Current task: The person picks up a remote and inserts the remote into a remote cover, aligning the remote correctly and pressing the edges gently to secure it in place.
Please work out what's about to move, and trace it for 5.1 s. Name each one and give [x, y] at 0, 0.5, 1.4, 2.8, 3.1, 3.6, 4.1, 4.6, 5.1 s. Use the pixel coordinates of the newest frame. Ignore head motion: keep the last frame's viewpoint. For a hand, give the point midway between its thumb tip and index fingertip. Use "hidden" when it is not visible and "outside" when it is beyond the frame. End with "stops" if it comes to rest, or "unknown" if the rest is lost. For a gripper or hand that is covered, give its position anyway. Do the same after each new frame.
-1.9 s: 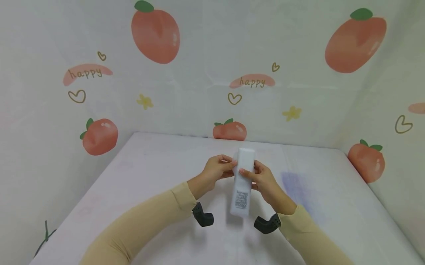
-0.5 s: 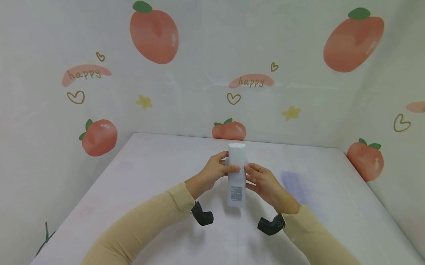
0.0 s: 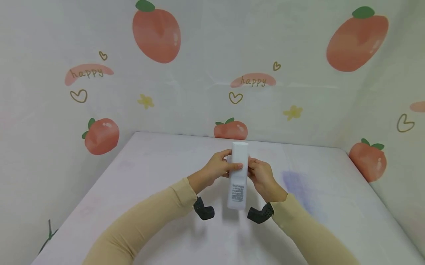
white remote in translucent cover: [238, 175] [237, 176] [243, 176] [240, 177] [238, 180] [236, 180] [237, 181] stops
left hand: [240, 161] [237, 161] [232, 165] [231, 155] [235, 164] [232, 163] [234, 162] stops
right hand: [244, 160] [242, 159] [245, 160] [240, 162] [237, 166] [245, 160] [243, 165] [243, 171] [244, 172]

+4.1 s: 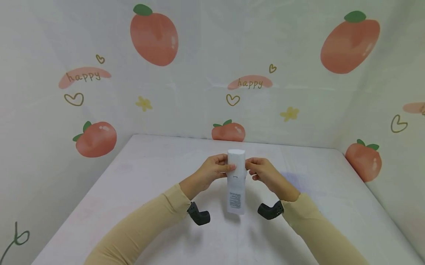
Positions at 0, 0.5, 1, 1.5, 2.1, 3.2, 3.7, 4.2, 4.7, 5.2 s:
white remote in translucent cover: [236, 182] [235, 185] [236, 185] [232, 188] [231, 190] [234, 189] [245, 187] [240, 185] [239, 184] [240, 189]
left hand: [234, 163] [234, 166] [235, 166] [233, 168] [235, 172] [234, 171] [228, 161] [232, 164] [230, 164] [229, 168]
right hand: [242, 166] [242, 171] [243, 172] [242, 170] [246, 159] [240, 161] [250, 161] [246, 160] [244, 158] [243, 163]

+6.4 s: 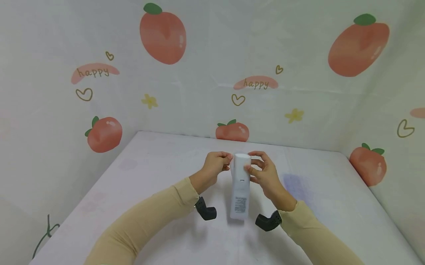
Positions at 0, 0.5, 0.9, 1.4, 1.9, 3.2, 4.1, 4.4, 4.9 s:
white remote in translucent cover: [241, 186] [238, 186] [237, 184] [238, 181] [238, 184] [234, 171] [235, 173] [235, 175] [234, 182]
left hand: [231, 157] [236, 157] [236, 161] [235, 170] [235, 172] [230, 167] [229, 175] [227, 167] [228, 177]
right hand: [245, 161] [247, 159] [246, 156] [248, 156] [250, 156] [243, 170] [242, 169] [243, 170] [240, 177]

